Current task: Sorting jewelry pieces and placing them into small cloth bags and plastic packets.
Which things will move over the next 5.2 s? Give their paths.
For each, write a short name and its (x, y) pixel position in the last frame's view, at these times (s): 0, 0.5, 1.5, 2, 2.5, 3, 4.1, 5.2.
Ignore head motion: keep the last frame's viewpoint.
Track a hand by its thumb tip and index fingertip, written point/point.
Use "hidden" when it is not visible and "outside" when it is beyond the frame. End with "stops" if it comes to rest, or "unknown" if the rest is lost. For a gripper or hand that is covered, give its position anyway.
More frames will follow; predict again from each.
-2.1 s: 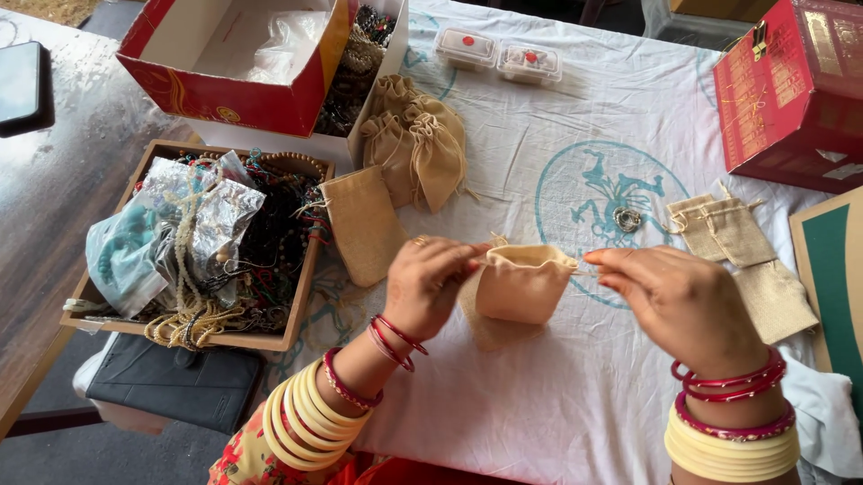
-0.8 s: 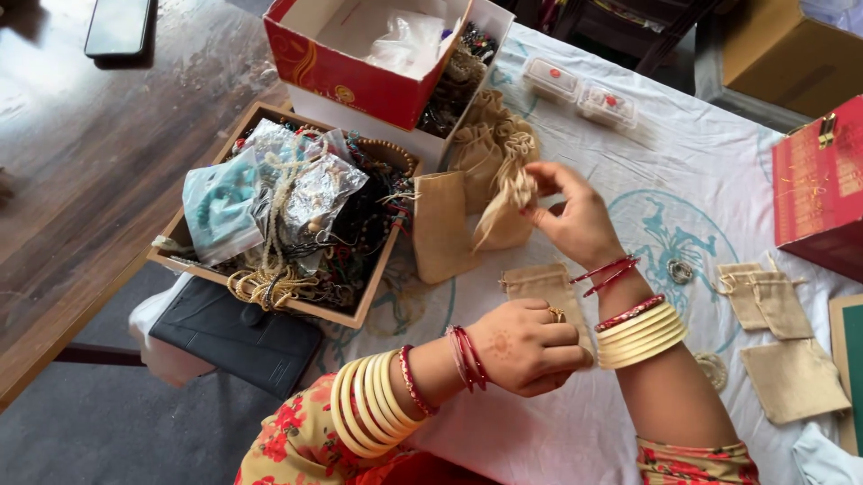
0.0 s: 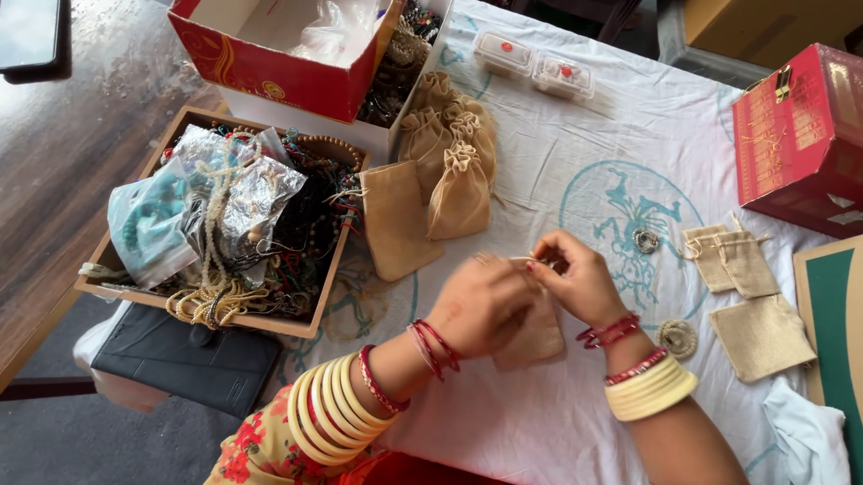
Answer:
beige drawstring pouch: (458, 197) (458, 197) (482, 161) (466, 164) stops
beige drawstring pouch: (529, 326) (520, 309) (514, 303) (507, 313) (501, 327) (504, 327) (498, 320) (504, 287)
beige drawstring pouch: (469, 121) (469, 121) (468, 102) (468, 94) (472, 103) (477, 65) (478, 86) (478, 86)
left hand: (523, 330)/(529, 319) (513, 291)/(499, 282) (514, 282)/(494, 284) (507, 282)/(492, 280) (515, 295)/(508, 263) (510, 290)/(509, 274) (516, 296)/(492, 285) (507, 319)/(523, 250)
right hand: (532, 266)/(537, 256) (557, 278)/(554, 257) (526, 139)/(517, 134) (476, 94)/(478, 87) (486, 122)/(480, 105) (482, 67)/(484, 46) (532, 299)/(541, 281) (564, 312)/(559, 313)

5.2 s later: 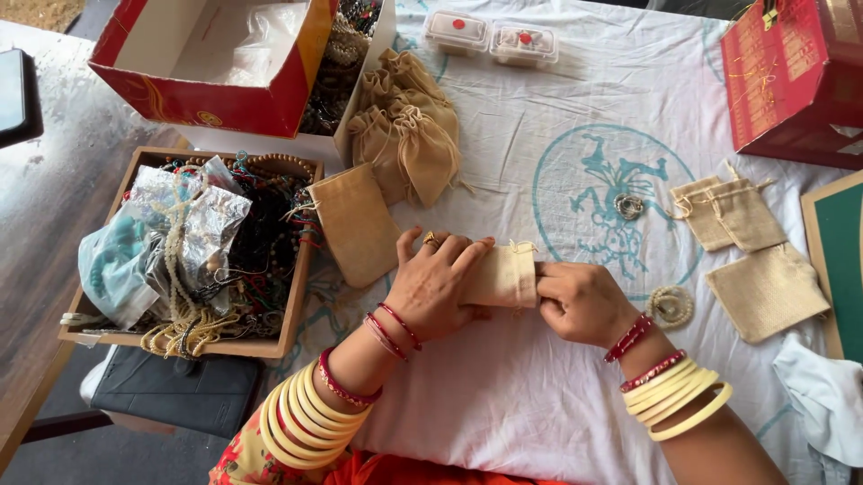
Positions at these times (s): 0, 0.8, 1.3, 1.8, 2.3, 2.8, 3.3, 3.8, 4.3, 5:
beige drawstring pouch: (494, 276) (466, 264) stops
small clear plastic packet: hidden hidden hidden hidden outside (533, 239) (519, 235) (525, 240) (540, 245) (532, 253)
left hand: (485, 311)/(489, 239) (414, 266)/(396, 244) (284, 52)/(267, 37) (275, 75)/(277, 67) (241, 23)/(224, 16) (529, 244)/(520, 224) (525, 240)/(510, 223) (531, 238)/(516, 222) (529, 283)/(534, 225) (535, 271)/(543, 228)
right hand: (549, 296)/(543, 298) (577, 230)/(572, 229) (568, 246)/(568, 237) (560, 246)/(557, 241) (544, 256)/(544, 249) (547, 251)/(558, 220) (536, 250)/(539, 229) (533, 245)/(534, 237) (537, 244)/(554, 230) (613, 207)/(614, 173)

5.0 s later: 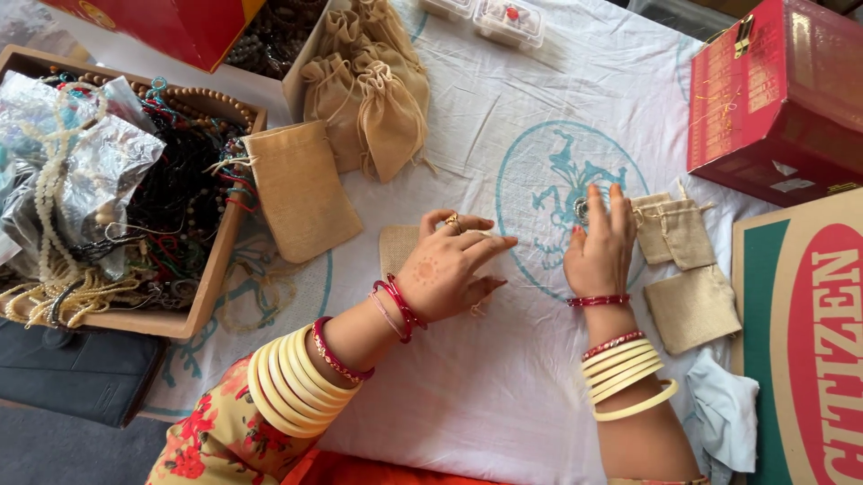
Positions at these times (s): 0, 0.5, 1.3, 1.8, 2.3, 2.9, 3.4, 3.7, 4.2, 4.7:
small clear plastic packet: (496, 263) (491, 259) (499, 262) (496, 258) (499, 263) (504, 268) (503, 266) (507, 263) (507, 266) (516, 262)
small silver jewelry piece: (584, 209) (559, 239) (520, 254) (510, 253) (497, 262) hidden hidden hidden hidden (508, 265)
left hand: (496, 282)/(512, 238) (496, 277)/(507, 234) (500, 279)/(511, 237) (500, 275)/(507, 224) (512, 290)/(511, 220) (513, 287)/(529, 264) (517, 289)/(527, 254) (511, 280)/(527, 255) (513, 279)/(525, 255) (510, 273)/(525, 268)
right hand: (579, 223)/(587, 189) (557, 246)/(552, 227) (519, 259)/(532, 232) (516, 266)/(521, 243) (520, 263)/(520, 254) (517, 278)/(520, 269) (522, 273)/(518, 263) (525, 275)/(516, 266) (526, 281)/(508, 270) (529, 264)/(535, 239)

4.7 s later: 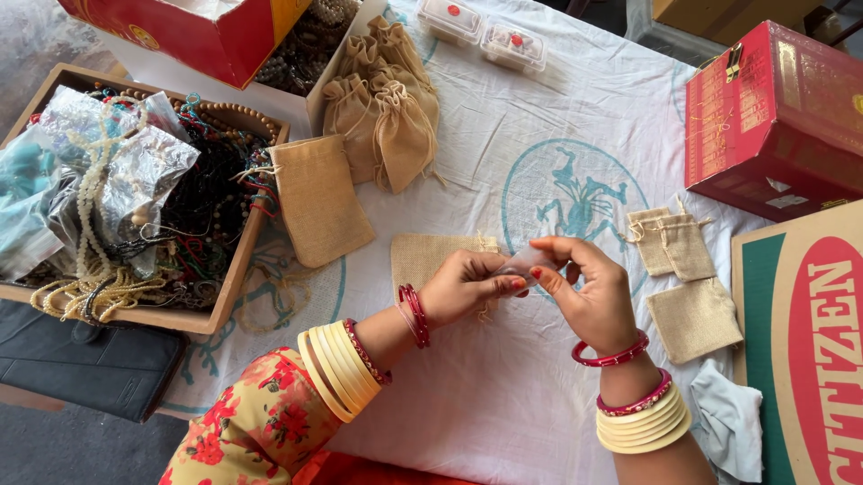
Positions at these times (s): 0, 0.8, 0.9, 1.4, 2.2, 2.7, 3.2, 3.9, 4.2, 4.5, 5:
beige drawstring pouch: (423, 264) (423, 264) (423, 264) (423, 264) (479, 298) (493, 322) (515, 290) (494, 265) (491, 290) (512, 318) (524, 296)
small clear plastic packet: (520, 269) (512, 280) (514, 277) (518, 265) (538, 274) (538, 303) hidden hidden hidden hidden hidden
left hand: (515, 280)/(529, 277) (509, 280)/(510, 267) (498, 274)/(509, 251) (486, 278)/(505, 269) (499, 288)/(508, 268) (504, 276)/(510, 265) (519, 300)/(532, 280) (469, 219)/(488, 207) (404, 179)/(436, 194) (490, 267)/(517, 239) (533, 298)/(536, 250)
right hand: (533, 270)/(539, 247) (529, 266)/(530, 262) (537, 261)/(541, 263) (537, 268)/(541, 256) (538, 277)/(553, 257) (504, 300)/(518, 268) (534, 295)/(536, 281) (552, 282)/(555, 290) (587, 351)/(600, 352) (629, 321)/(620, 328) (577, 292)/(579, 260)

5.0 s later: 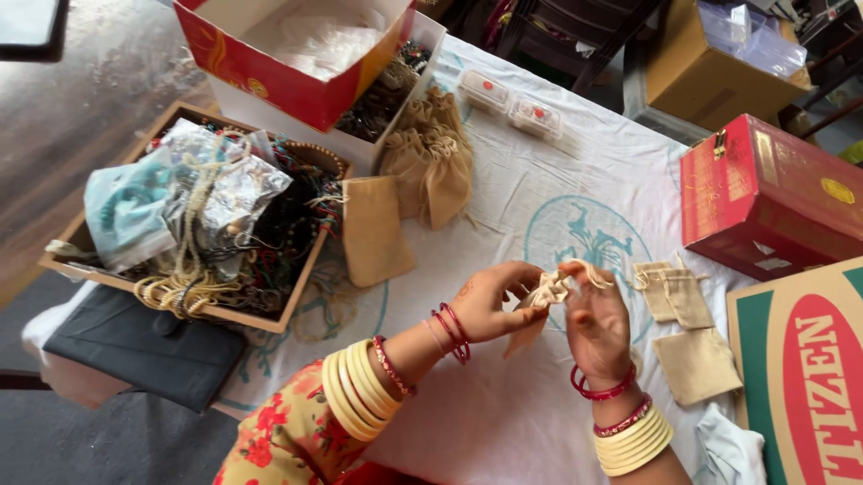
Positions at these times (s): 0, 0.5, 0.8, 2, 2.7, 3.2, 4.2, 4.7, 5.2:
beige drawstring pouch: (533, 313) (515, 158) (480, 154) (473, 149) stops
left hand: (541, 314)/(542, 274) (493, 242)/(471, 214) (489, 248)/(476, 215) (473, 238)/(469, 218) (478, 259)/(480, 249) (486, 230)/(492, 223) (327, 81)/(331, 63) (384, 50)/(396, 2) (522, 236)/(533, 219)
right hand: (581, 307)/(582, 280) (527, 157)/(538, 155) (490, 153)/(503, 156) outside/(513, 433) (690, 418)/(723, 391) (490, 331)/(502, 286) (505, 316)/(504, 312) (504, 310)/(500, 308) (550, 283)/(547, 264)

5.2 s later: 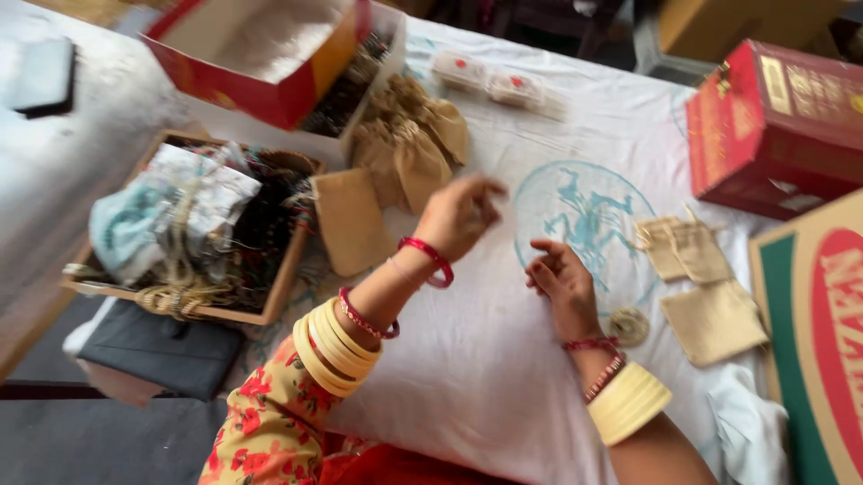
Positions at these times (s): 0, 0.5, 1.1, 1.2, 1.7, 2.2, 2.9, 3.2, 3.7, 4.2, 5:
open red and yellow cardboard box: (259, 54) (278, 36) (380, 271) (385, 277) (403, 276) (405, 281) (399, 198) (361, 84) (301, 74) stops
clear zip plastic packet: hidden hidden hidden hidden hidden hidden (380, 208) (223, 107) (334, 126) (508, 254) (529, 294)
left hand: (492, 215)/(500, 196) (330, 100)/(306, 96) (401, 392)/(405, 380) (407, 394)/(411, 369) (414, 274)/(432, 254) (426, 223)/(420, 231) (350, 176)/(353, 166) (191, 100)/(189, 98) (280, 112)/(262, 86) (511, 263)/(525, 208) (532, 304)/(557, 258)
right hand: (535, 261)/(533, 242) (526, 272)/(519, 261) (533, 271)/(526, 258) (532, 271)/(525, 257) (528, 269)/(522, 258) (465, 348)/(464, 314) (457, 253)/(445, 252) (412, 133)/(402, 127) (412, 121)/(370, 126) (525, 274)/(528, 275) (528, 304)/(541, 290)

